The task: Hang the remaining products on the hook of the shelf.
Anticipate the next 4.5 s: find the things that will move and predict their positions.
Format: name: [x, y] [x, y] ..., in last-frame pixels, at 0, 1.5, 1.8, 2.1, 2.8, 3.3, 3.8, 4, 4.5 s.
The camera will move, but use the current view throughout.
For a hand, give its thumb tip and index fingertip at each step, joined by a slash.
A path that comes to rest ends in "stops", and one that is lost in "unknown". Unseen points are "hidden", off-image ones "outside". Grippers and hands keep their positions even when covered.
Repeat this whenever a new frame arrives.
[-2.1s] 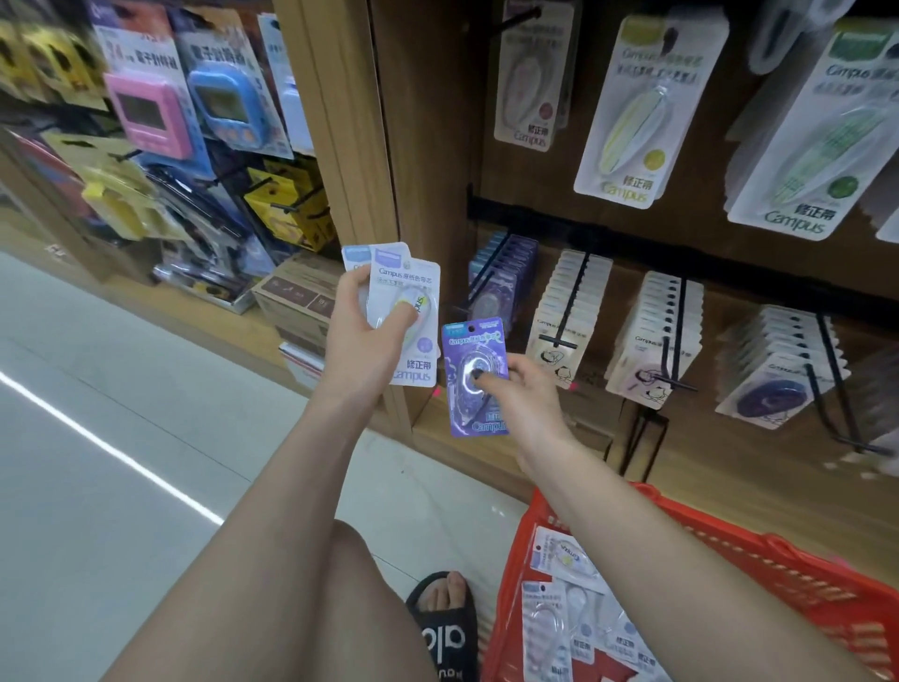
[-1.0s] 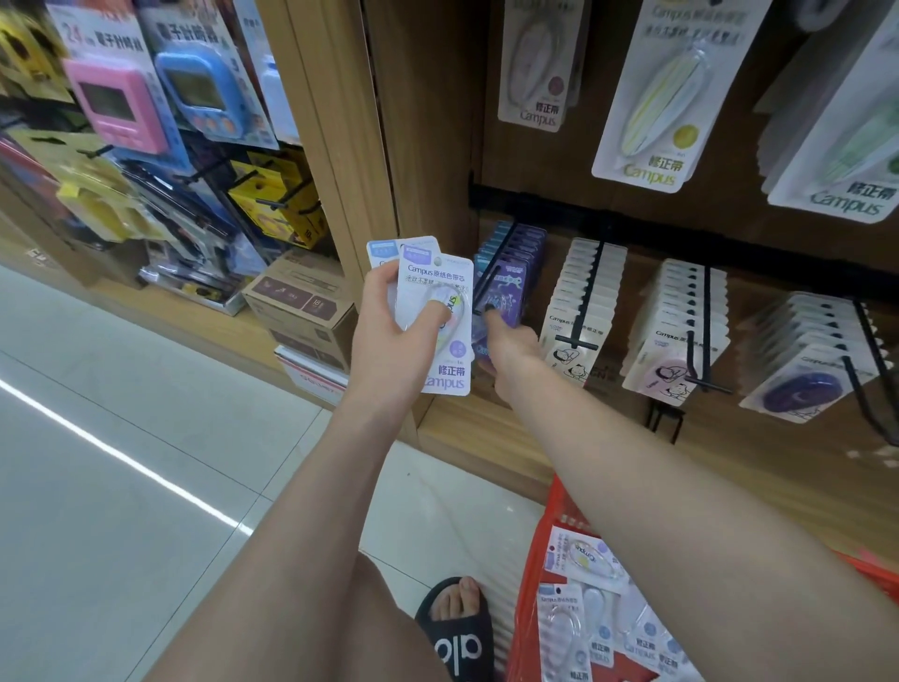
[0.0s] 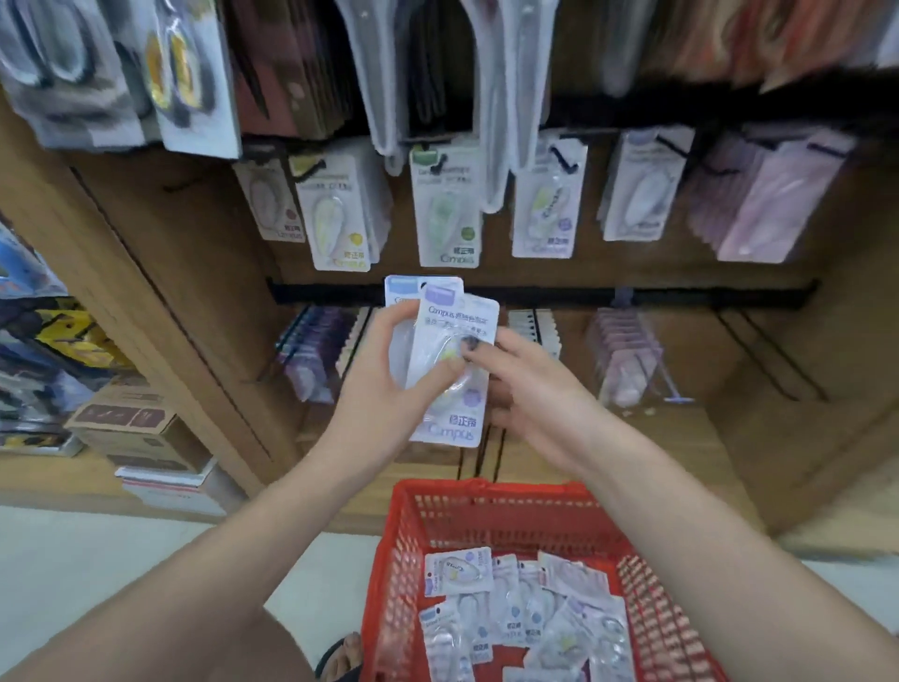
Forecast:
purple-label Campus correction tape pack: [452, 367] [556, 240] [551, 246] [542, 232] [542, 205] stops
blue-label Campus correction tape pack: [402, 330] [746, 236] [746, 232] [728, 233] [663, 182] [671, 214] stops
blue-label Campus correction tape pack: [445, 641] [445, 641] [445, 641] [445, 641] [445, 641] [445, 641] [445, 641] [445, 641] [469, 648]
left hand: [464, 352]/[432, 306] [581, 211]/[562, 221] [570, 219]/[555, 225] [556, 216]/[539, 210] [545, 213]/[503, 205] [540, 484]/[536, 478] [459, 660]/[452, 606] [453, 658]/[439, 596] [468, 639]/[455, 599]
right hand: [461, 346]/[443, 333] [738, 248]/[728, 242] [743, 238]/[738, 238] [730, 236]/[726, 241] [665, 194]/[672, 218] [617, 464]/[622, 459] outside/[545, 664] outside/[534, 663] outside/[533, 659]

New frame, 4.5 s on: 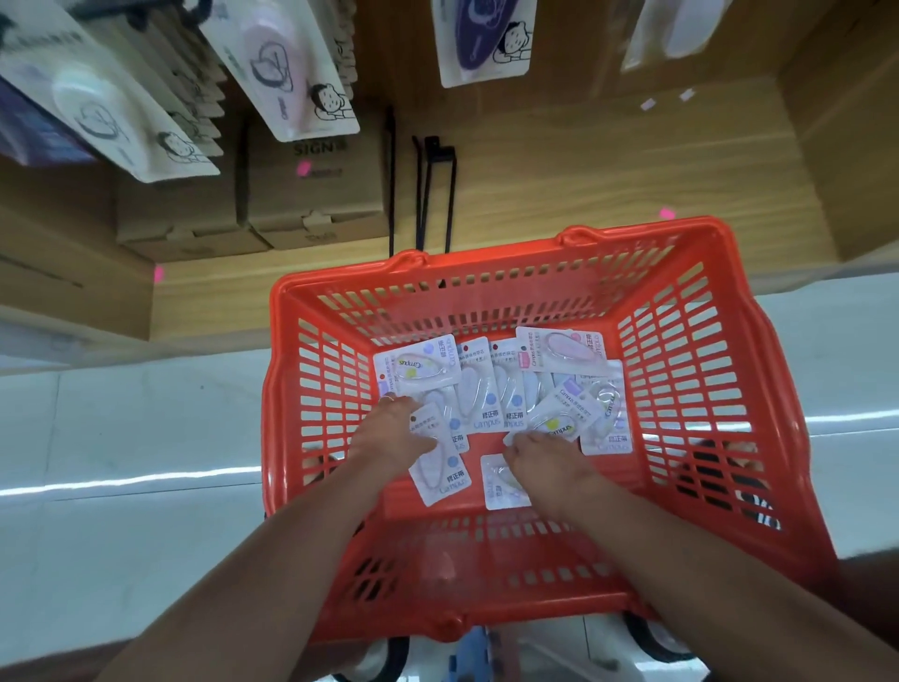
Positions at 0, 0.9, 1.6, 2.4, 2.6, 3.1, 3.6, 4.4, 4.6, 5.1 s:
purple-label Campus correction tape pack: [508, 481] [574, 446] [550, 430] [593, 413] [612, 400] hidden hidden hidden hidden hidden
purple-label Campus correction tape pack: [558, 418] [558, 418] [521, 443] [532, 396] [520, 368] [542, 230] [622, 133] outside hidden hidden
purple-label Campus correction tape pack: [417, 366] [431, 357] [453, 378] [488, 341] [479, 297] [446, 92] outside hidden hidden hidden
blue-label Campus correction tape pack: [434, 456] [433, 423] [443, 416] hidden hidden hidden hidden hidden hidden hidden
left hand: [434, 440]/[414, 400] [439, 404]/[413, 360] [446, 414]/[434, 374] [477, 375]/[455, 353] [494, 356]/[458, 334] [552, 234]/[455, 203] [564, 105]/[507, 67] [877, 28]/outside unknown
right hand: [537, 473]/[512, 440] [564, 449]/[570, 431] [542, 426]/[547, 412] [581, 390]/[552, 367] [587, 363]/[551, 313] [668, 207]/[611, 148] [762, 157]/outside unknown

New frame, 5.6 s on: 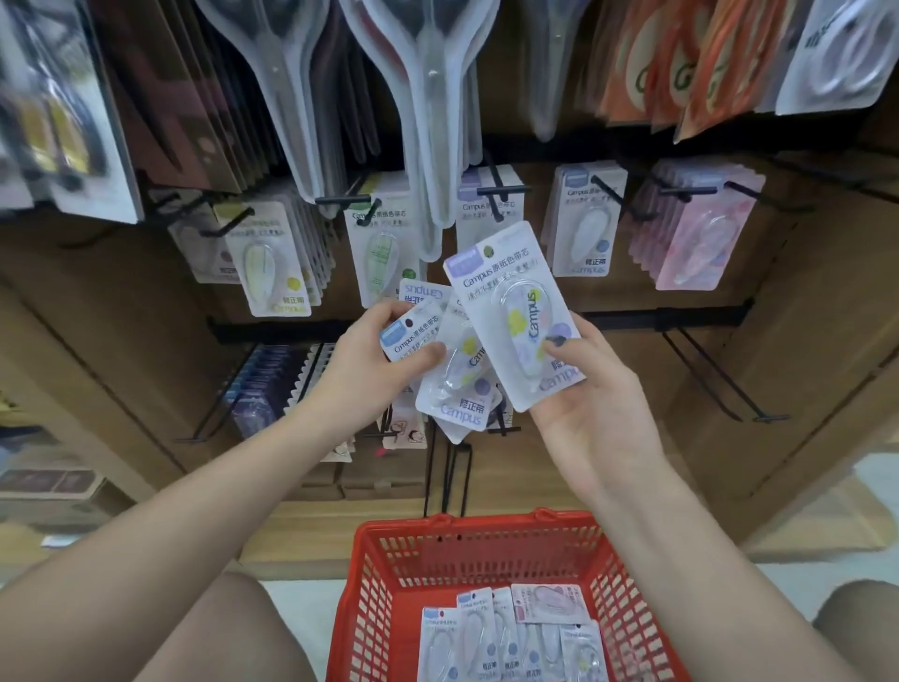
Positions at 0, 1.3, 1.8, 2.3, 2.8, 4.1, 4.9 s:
purple-label Campus correction tape pack: [517, 315] [493, 277] [491, 256] [477, 238] [477, 238] hidden hidden
purple-label Campus correction tape pack: [462, 370] [444, 352] [430, 359] [440, 356] [502, 323] [506, 242] [506, 242]
purple-label Campus correction tape pack: [421, 298] [408, 295] [386, 306] [392, 299] [399, 297] [428, 286] [475, 372]
blue-label Campus correction tape pack: [416, 339] [402, 335] [383, 343] [391, 342] [414, 368] [451, 370] [562, 378]
left hand: [441, 344]/[425, 320] [429, 341]/[412, 321] [409, 347]/[389, 336] [418, 345]/[399, 333] [409, 330]/[396, 320] [456, 334]/[427, 312] [462, 350]/[465, 313]
right hand: [538, 347]/[529, 315] [513, 312]/[505, 321] [504, 273]/[510, 301] [454, 329]/[462, 348] [500, 339]/[514, 304] [483, 333]/[488, 350] [557, 379]/[547, 360]

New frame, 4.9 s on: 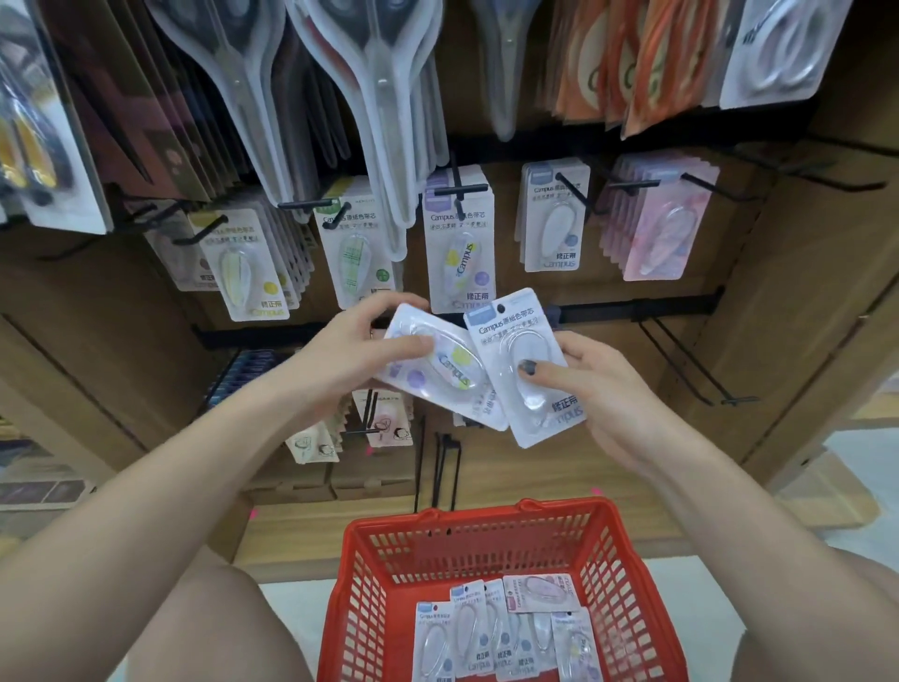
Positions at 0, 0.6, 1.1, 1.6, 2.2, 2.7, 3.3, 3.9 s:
purple-label Campus correction tape pack: [444, 366] [460, 317] [457, 285] [471, 279] [462, 274] [462, 253] [461, 258] hidden
blue-label Campus correction tape pack: [525, 367] [610, 282] [604, 276] [608, 278] [572, 246] [559, 223] [555, 236] hidden
left hand: [431, 345]/[434, 309] [448, 355]/[449, 321] [450, 319]/[448, 288] [469, 300]/[459, 278] [464, 295]/[456, 283] [463, 272]/[432, 290] [467, 503]/[460, 507] [448, 655]/[403, 633]
right hand: [523, 369]/[514, 352] [604, 289]/[602, 271] [600, 277]/[594, 261] [607, 274]/[597, 261] [564, 245]/[567, 238] [546, 224]/[574, 246] [561, 474]/[568, 467] [484, 643]/[521, 619]

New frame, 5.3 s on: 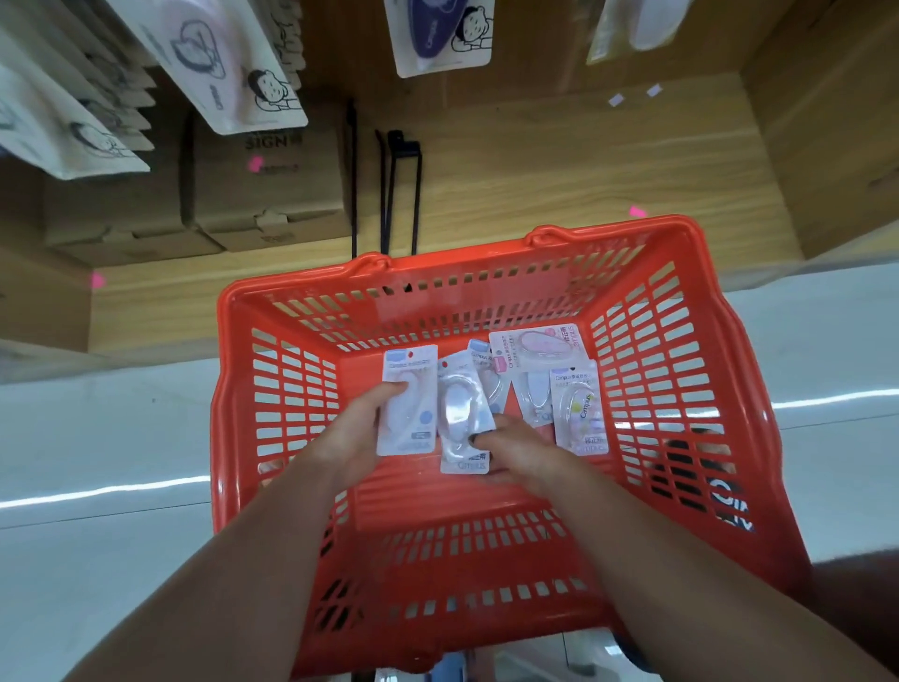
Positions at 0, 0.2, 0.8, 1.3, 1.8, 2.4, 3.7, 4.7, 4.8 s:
blue-label Campus correction tape pack: [407, 399] [430, 405] [432, 404] [444, 394] [446, 394] [434, 387] [666, 260] hidden hidden
blue-label Campus correction tape pack: [464, 412] [449, 432] [434, 438] [442, 432] [441, 438] [427, 436] [653, 279] hidden hidden
blue-label Campus correction tape pack: hidden [469, 403] [458, 420] [469, 414] [468, 417] [460, 403] hidden hidden hidden
blue-label Campus correction tape pack: [490, 375] [490, 375] [486, 380] [481, 385] [482, 399] [464, 384] hidden hidden hidden
pink-label Campus correction tape pack: [538, 347] [538, 347] [538, 347] [538, 347] [538, 347] [540, 348] [571, 342] hidden hidden
left hand: [408, 386]/[426, 386] [435, 393]/[450, 388] [446, 398]/[425, 390] [458, 390]/[445, 386] [458, 392]/[456, 395] [446, 385]/[437, 375] [567, 250]/[551, 196] unknown
right hand: [469, 445]/[459, 429] [452, 447]/[437, 434] [467, 444]/[455, 437] [472, 394]/[478, 405] [477, 374]/[457, 392] [512, 351]/[512, 370] [618, 309]/[579, 286] unknown

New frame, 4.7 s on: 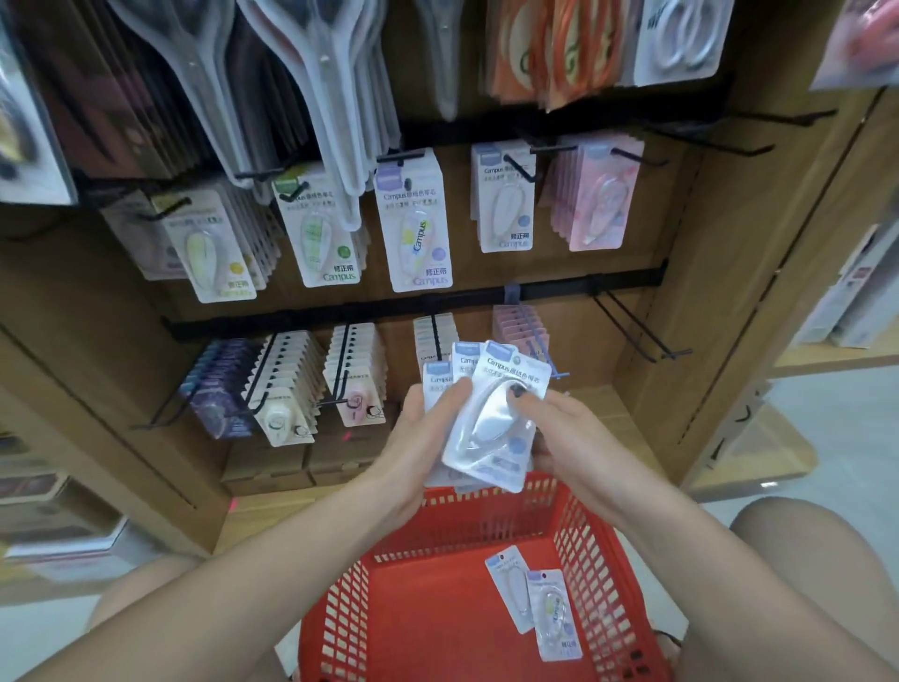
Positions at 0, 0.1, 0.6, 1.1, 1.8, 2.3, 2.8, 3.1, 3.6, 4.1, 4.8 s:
blue-label Campus correction tape pack: [497, 416] [515, 402] [540, 345] [560, 257] [518, 198] [503, 177] [503, 177] [503, 177] hidden hidden hidden
blue-label Campus correction tape pack: [465, 373] [480, 361] [506, 313] [495, 300] [489, 289] [478, 273] [528, 247] [539, 172] [524, 171] [502, 145] [502, 145]
blue-label Campus correction tape pack: [437, 387] [443, 377] [457, 330] [441, 313] [445, 308] [438, 307] [462, 335] [472, 337] [478, 340] [470, 334] [523, 296]
blue-label Campus correction tape pack: hidden hidden hidden hidden hidden hidden [498, 335] [509, 344] [514, 335] [504, 335] [469, 325]
pink-label Campus correction tape pack: hidden hidden [496, 420] [478, 400] [476, 399] [474, 392] [486, 391] [497, 391] [500, 396] [491, 386] [479, 381]
left hand: [469, 378]/[461, 381] [479, 367]/[464, 363] [488, 324]/[497, 328] [464, 306]/[453, 301] [468, 307]/[457, 304] [466, 296]/[458, 300] [465, 298]/[461, 303] [475, 310]/[467, 310] [487, 311]/[475, 311] [479, 308]/[461, 301] [474, 326]/[464, 312]
right hand: [511, 389]/[487, 401] [529, 377]/[501, 383] [552, 337]/[525, 339] [569, 271]/[556, 258] [521, 191]/[525, 212] [523, 238]/[537, 261] [536, 322]/[534, 310] [544, 263]/[551, 239] [523, 222]/[533, 222] [511, 255]/[530, 270] [543, 280]/[538, 284]

